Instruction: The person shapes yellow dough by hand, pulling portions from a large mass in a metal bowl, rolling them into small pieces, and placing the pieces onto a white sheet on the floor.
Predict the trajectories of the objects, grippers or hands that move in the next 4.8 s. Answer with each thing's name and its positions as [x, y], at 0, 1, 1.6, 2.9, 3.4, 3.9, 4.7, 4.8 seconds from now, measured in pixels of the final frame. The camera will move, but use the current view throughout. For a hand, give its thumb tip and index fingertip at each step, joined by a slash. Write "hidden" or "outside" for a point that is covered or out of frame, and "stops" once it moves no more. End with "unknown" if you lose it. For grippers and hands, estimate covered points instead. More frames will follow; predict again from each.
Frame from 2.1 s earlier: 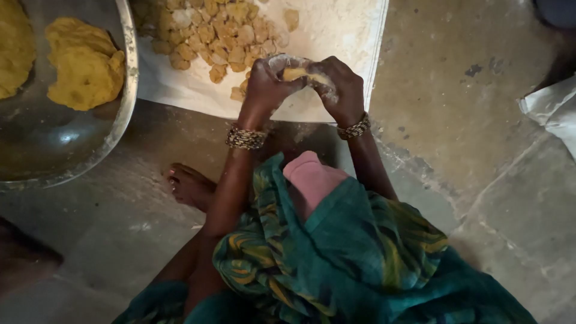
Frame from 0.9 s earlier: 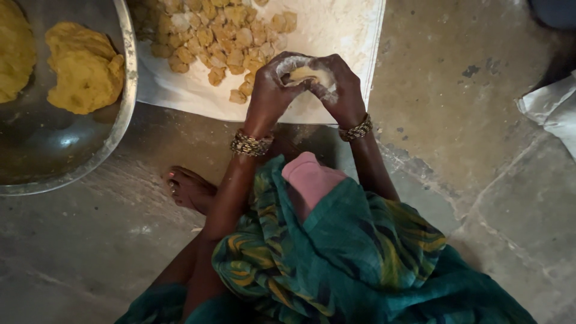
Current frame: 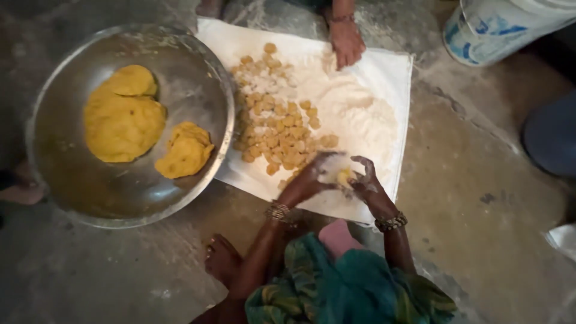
large metal bowl: [131, 126] [131, 126] [131, 126] [143, 139] [173, 176] [154, 205] [120, 198] [120, 198]
small floured dough piece: [345, 176] [339, 169] [337, 170] [374, 172] [325, 171] [264, 170] hidden hidden
ragged yellow dough lump: [185, 150] [185, 150] [185, 150] [185, 150] [185, 150] [185, 150] [201, 192] [203, 192]
left hand: [336, 186]/[340, 157] [345, 178]/[344, 160] [345, 180]/[343, 163] [232, 199]/[221, 191] [224, 203]/[224, 196] [208, 262]/[206, 253] [184, 201]/[176, 193] [186, 201]/[174, 196]
right hand: [351, 180]/[355, 158] [344, 177]/[349, 164] [346, 178]/[349, 167] [369, 170]/[368, 168] [369, 175]/[367, 174] [264, 176]/[259, 168] [192, 210]/[174, 195] [192, 200]/[173, 194]

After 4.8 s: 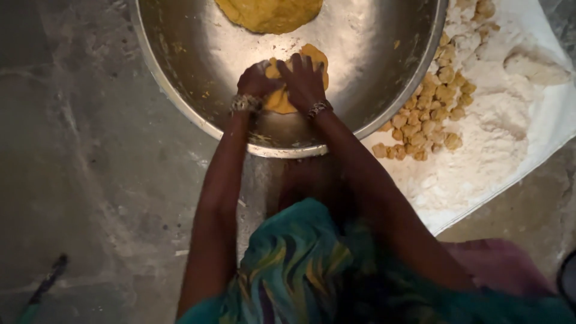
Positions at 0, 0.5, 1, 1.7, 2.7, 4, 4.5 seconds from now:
ragged yellow dough lump: [295, 79] [285, 84] [296, 75] [302, 84] hidden [401, 113] [401, 113]
yellow dough roll: hidden hidden hidden [257, 147] outside [567, 204] [543, 199]
left hand: [285, 82]/[269, 61] [245, 111]/[237, 100] [260, 96]/[254, 87] [264, 137]/[264, 113] outside outside [571, 201]/[533, 191]
right hand: [291, 85]/[278, 61] [282, 77]/[288, 51] [273, 97]/[259, 71] [273, 104]/[277, 74] outside [525, 214]/[530, 185] [566, 245]/[548, 200]

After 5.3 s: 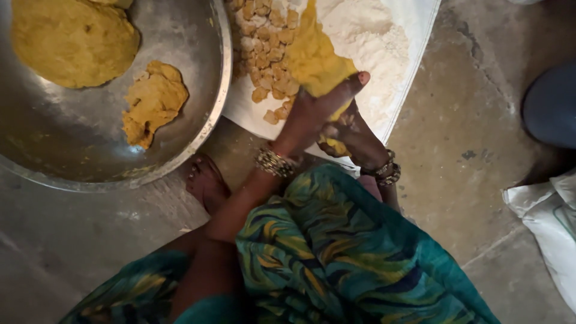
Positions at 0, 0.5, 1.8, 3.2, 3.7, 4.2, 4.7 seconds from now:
yellow dough roll: [320, 72] [303, 67] [271, 58] [282, 84] [304, 35] [257, 52] [206, 57]
left hand: [357, 85]/[357, 87] [326, 51]/[334, 71] [244, 12]/outside [160, 15]/[188, 29] [292, 24]/outside [255, 19]/outside [157, 24]/[177, 34]
right hand: [332, 127]/[337, 89] [316, 125]/[311, 122] [295, 134]/[293, 108] [329, 122]/[330, 79] outside [284, 115]/[283, 95] [271, 140]/[273, 122]

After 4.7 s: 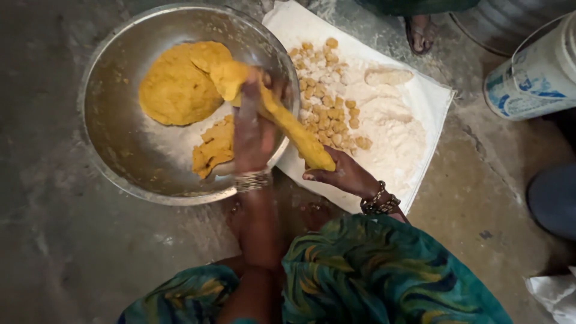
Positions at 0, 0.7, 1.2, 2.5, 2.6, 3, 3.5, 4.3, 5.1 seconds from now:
yellow dough roll: [270, 106] [303, 89] [332, 121] [348, 124] [348, 127] [336, 119] [355, 116] [286, 115] [376, 80]
left hand: [248, 79]/[257, 87] [314, 110]/[302, 76] [329, 95]/[321, 71] [330, 111]/[333, 86] [367, 138]/[353, 99] [324, 98]/[306, 75] [339, 114]/[354, 100] unknown
right hand: [306, 179]/[307, 165] [347, 124]/[332, 100] [384, 119]/[338, 83] [379, 110]/[359, 84] [383, 82]/[372, 57] [366, 129]/[344, 102] [441, 104]/[400, 66] [328, 161]/[328, 140] [490, 53]/[444, 35]

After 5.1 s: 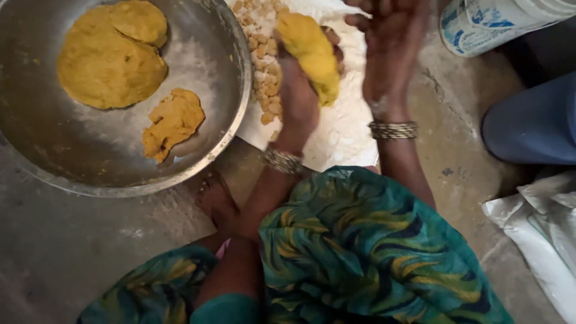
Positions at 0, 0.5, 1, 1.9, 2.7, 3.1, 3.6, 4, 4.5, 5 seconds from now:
large metal bowl: [119, 86] [119, 86] [119, 86] [119, 86] [119, 86] [119, 86] [156, 127] [101, 109] [52, 93] [52, 93]
yellow dough roll: [311, 54] [325, 104] [314, 100] [300, 122] [334, 157] [335, 167] stops
pile of small dough pieces: [264, 54] [264, 54] [264, 54] [264, 54] [264, 54] [264, 54] [264, 54] [264, 54] [245, 96] [235, 80]
left hand: [284, 48]/[321, 39] [304, 101]/[301, 71] [300, 71]/[281, 36] [334, 105]/[327, 92] [301, 167]/[313, 164] [296, 161]/[305, 143] [243, 144]/[248, 128] unknown
right hand: [411, 5]/outside [370, 45]/[325, 21] [343, 80]/[306, 66] [422, 129]/[405, 102] [368, 171]/[360, 165] [335, 171]/[333, 167] [322, 179]/[317, 173] [333, 187]/[333, 178] [264, 139]/[274, 110] [262, 141]/[268, 114]

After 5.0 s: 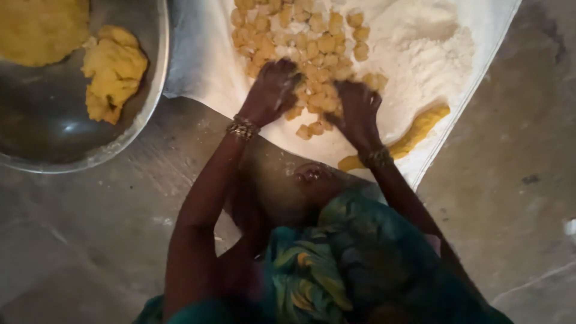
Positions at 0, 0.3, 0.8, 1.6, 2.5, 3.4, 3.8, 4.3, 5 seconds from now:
yellow dough roll: [403, 144] [403, 144] [403, 144] [403, 144] [403, 144] [417, 140] [377, 110] [385, 94] [379, 135]
pile of small dough pieces: [304, 54] [310, 58] [299, 54] [277, 55] [270, 61] [285, 44] [275, 39] stops
left hand: [295, 100]/[301, 71] [295, 119]/[299, 85] [248, 86]/[249, 67] [331, 80]/[298, 47] [288, 92]/[292, 84] [344, 89]/[357, 77] [348, 116]/[359, 106] [382, 138]/[401, 115] [368, 150]/[383, 131]
right hand: [322, 115]/[337, 79] [329, 84]/[352, 49] [324, 99]/[342, 58] [317, 47]/[330, 25] [365, 104]/[382, 63] [381, 176]/[390, 141] [426, 135]/[429, 125] [395, 153]/[418, 130] [416, 162]/[436, 143]

